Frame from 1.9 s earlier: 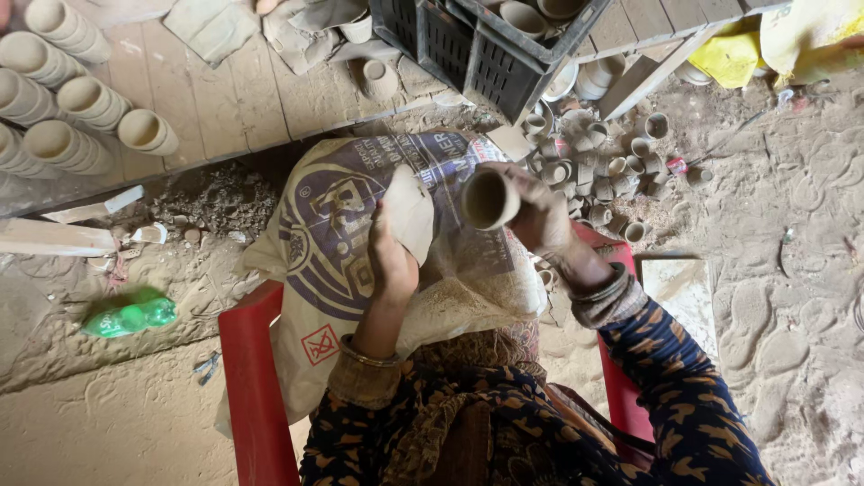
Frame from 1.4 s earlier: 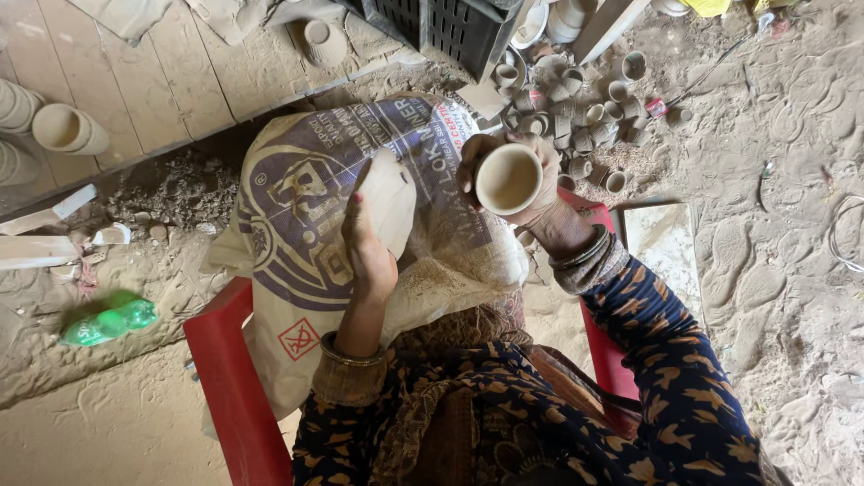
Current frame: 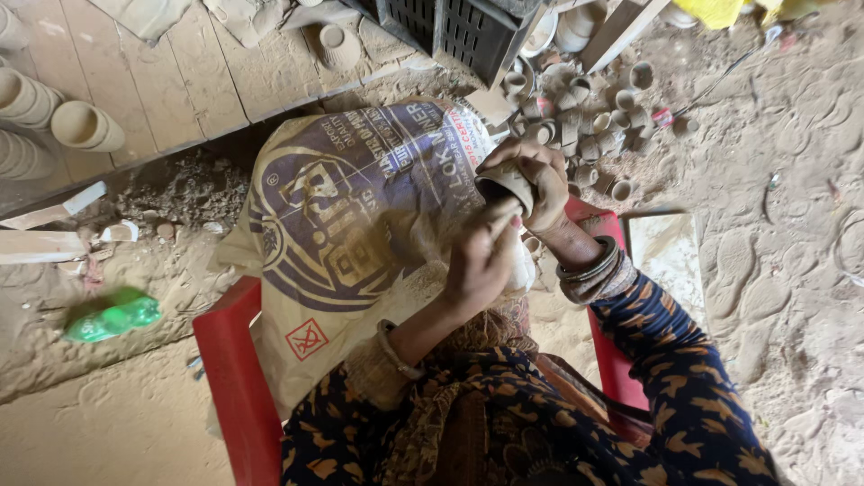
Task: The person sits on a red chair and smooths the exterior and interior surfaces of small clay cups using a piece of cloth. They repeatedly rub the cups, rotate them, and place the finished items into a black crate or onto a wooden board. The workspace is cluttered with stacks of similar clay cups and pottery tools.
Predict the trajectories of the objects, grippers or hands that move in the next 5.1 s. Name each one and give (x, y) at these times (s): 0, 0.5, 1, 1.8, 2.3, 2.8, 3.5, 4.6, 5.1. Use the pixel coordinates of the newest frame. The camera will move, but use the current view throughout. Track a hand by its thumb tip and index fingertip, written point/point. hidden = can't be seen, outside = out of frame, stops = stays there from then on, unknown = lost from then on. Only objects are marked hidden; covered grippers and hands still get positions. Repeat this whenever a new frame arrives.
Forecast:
beige smoothing cloth: (502, 223) (456, 223) (487, 223) (436, 222) (404, 214) (407, 213) (401, 214) (394, 202) (414, 240)
small clay cup: (506, 185) (529, 185) (511, 185) (535, 185) (508, 162) (444, 189) (439, 189) (407, 221) (414, 220)
left hand: (520, 231)/(519, 210) (467, 220)/(476, 201) (514, 235)/(513, 209) (414, 221)/(423, 219) (384, 210)/(394, 189) (390, 204)/(401, 186) (381, 203)/(393, 185) (371, 210)/(385, 166) (378, 209)/(400, 173)
right hand: (511, 164)/(504, 163) (540, 140)/(503, 155) (538, 157)/(497, 169) (564, 141)/(525, 161) (542, 115)/(491, 136) (488, 157)/(459, 158) (480, 161)/(453, 181) (443, 241)/(429, 220) (451, 250)/(435, 217)

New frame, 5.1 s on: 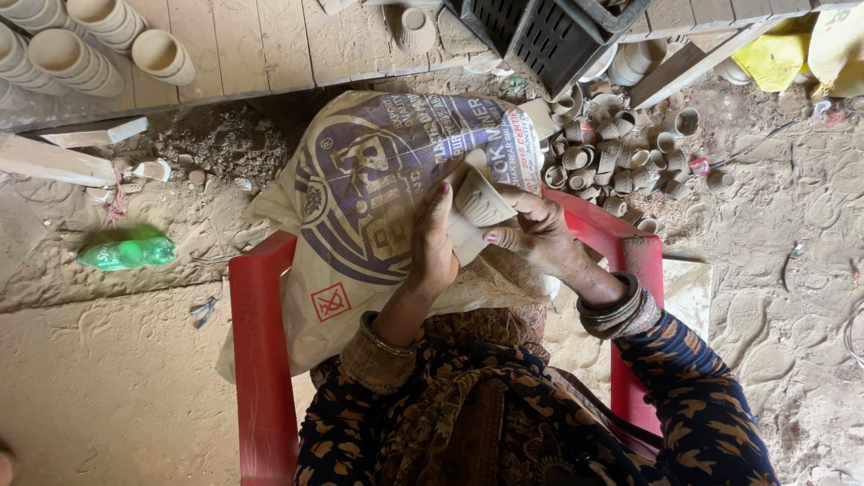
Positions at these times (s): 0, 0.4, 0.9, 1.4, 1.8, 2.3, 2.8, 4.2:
beige smoothing cloth: (463, 223) (483, 203) (346, 147) (342, 156) (344, 155) (346, 154) (345, 152) (354, 160)
small clay cup: (483, 198) (482, 189) (481, 178) (293, 44) (117, 35) (129, 35) stops
left hand: (437, 186)/(461, 157) (482, 185)/(491, 163) (313, 132)/(348, 110) (357, 164)/(353, 142) (348, 164)/(347, 158) (351, 168)/(354, 148) (353, 170)/(355, 146) (357, 168)/(358, 153)
right hand: (495, 240)/(485, 206) (499, 216)/(486, 208) (489, 213)/(488, 196) (364, 91)/(340, 72) (192, 67)/(171, 64) (296, 79)/(254, 54) (413, 36)/(407, 6) (385, 43)/(370, 34)

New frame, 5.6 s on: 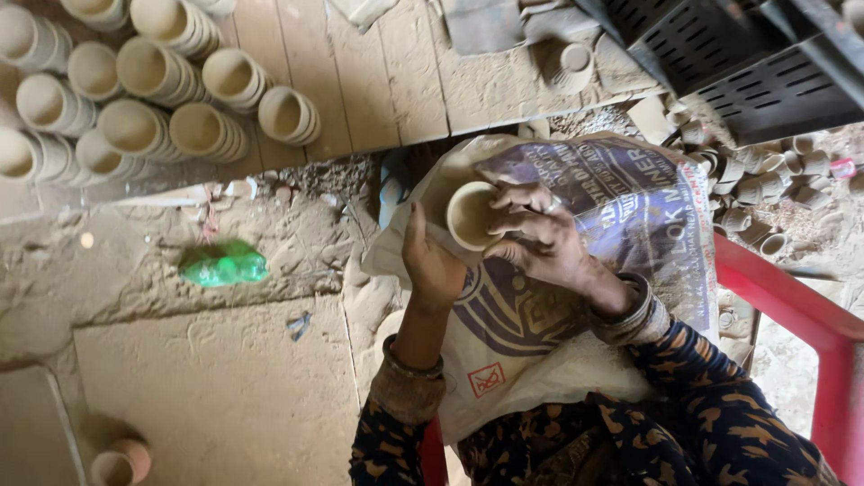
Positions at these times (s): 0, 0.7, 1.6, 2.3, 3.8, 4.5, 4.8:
beige smoothing cloth: (443, 203) (463, 201) (538, 207) (571, 239) (589, 256) (601, 267) (559, 211)
small clay cup: (477, 216) (501, 212) (594, 227) (604, 200) (590, 238) (616, 213) (596, 228)
left hand: (417, 208)/(447, 184) (451, 221)/(444, 192) (574, 255)/(595, 225) (582, 241)/(586, 220) (630, 290)/(640, 256) (618, 262)/(628, 241) (608, 258)/(620, 234)
right hand: (491, 261)/(494, 234) (517, 256)/(532, 196) (581, 205)/(574, 189) (591, 190)/(590, 180) (586, 225)/(574, 228) (614, 205)/(601, 190) (591, 212)/(584, 197)

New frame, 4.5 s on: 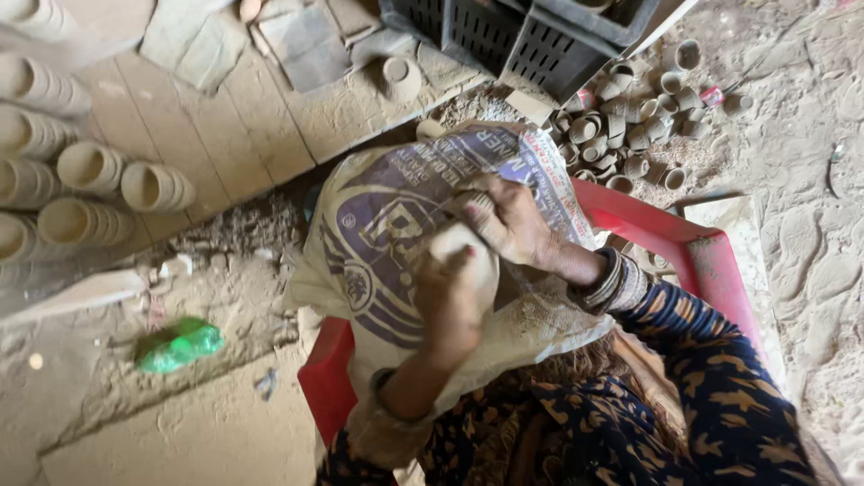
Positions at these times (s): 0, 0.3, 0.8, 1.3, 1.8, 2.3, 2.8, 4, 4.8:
beige smoothing cloth: (467, 259) (426, 222) (381, 238) (377, 249) (374, 243) (372, 252) hidden hidden hidden
small clay cup: (477, 209) (484, 224) (535, 195) (482, 196) (436, 201) (352, 175) (222, 183) (209, 174) (215, 183)
left hand: (479, 251)/(482, 230) (481, 250)/(482, 226) (366, 246)/(373, 213) (349, 252)/(356, 227) (341, 246)/(362, 219) (346, 253)/(364, 231) (370, 249)/(391, 233) (356, 252)/(389, 232) (375, 243)/(406, 246)
right hand: (470, 203)/(459, 193) (472, 213)/(462, 202) (542, 149)/(497, 186) (507, 155)/(467, 165) (419, 249)/(400, 220) (297, 177)/(291, 172) (162, 174)/(160, 176) (168, 180)/(166, 177) (157, 197)/(185, 186)

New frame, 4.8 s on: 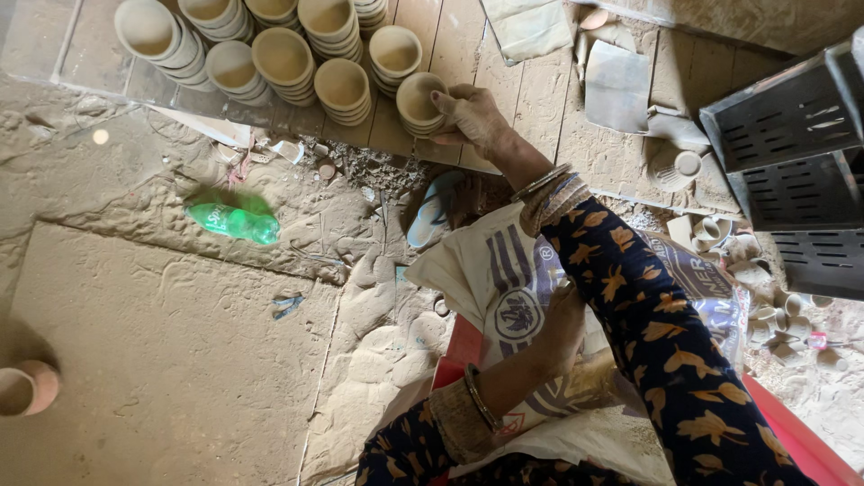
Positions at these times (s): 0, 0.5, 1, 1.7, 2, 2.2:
beige smoothing cloth: hidden (566, 273) (573, 281) (585, 278) (586, 272) (578, 275)
small clay cup: (423, 100) (354, 107) stops
pair of clay cups: hidden hidden hidden hidden outside (686, 98)
left hand: (594, 273)/(610, 292) (538, 263)/(556, 256) (548, 253)/(567, 251) (561, 253)/(579, 251) (560, 252)/(580, 252) (555, 248)/(578, 248)
right hand: (432, 91)/(438, 94) (506, 130)/(522, 82) unknown

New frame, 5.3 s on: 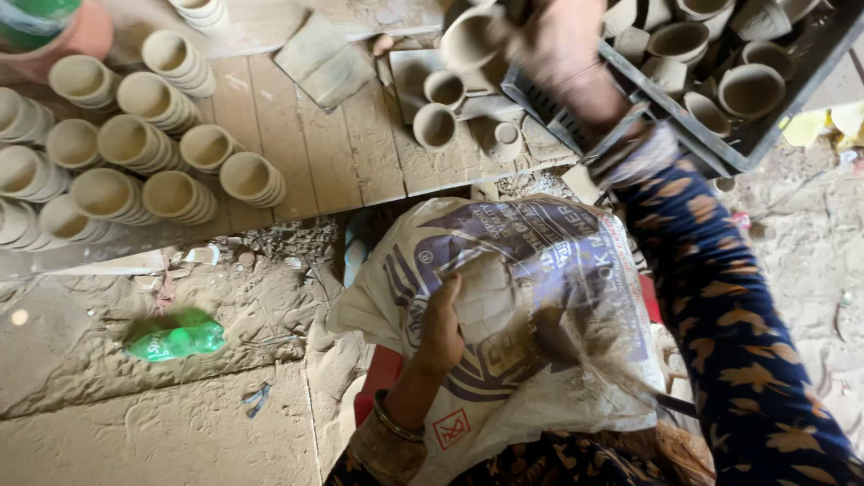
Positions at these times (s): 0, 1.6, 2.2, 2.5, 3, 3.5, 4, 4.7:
beige smoothing cloth: (485, 294) (473, 284) (469, 290) (465, 295) (459, 295) (459, 290) (464, 285) (468, 282)
bunch of clay cups: (475, 40) (389, 81) stops
ribbed clay cup: hidden hidden hidden hidden (563, 2) outside outside outside
left hand: (451, 278)/(480, 276) (442, 266)/(465, 260) (437, 268)/(459, 262) (429, 279)/(449, 271) (426, 278)/(444, 272) (428, 272)/(445, 267) (430, 270)/(444, 266) (435, 265)/(457, 258)
right hand: (484, 28)/(505, 6) (584, 31)/outside (570, 59)/(560, 3) (572, 23)/(539, 11) (561, 28)/(563, 19) (565, 30)/(579, 43) outside outside

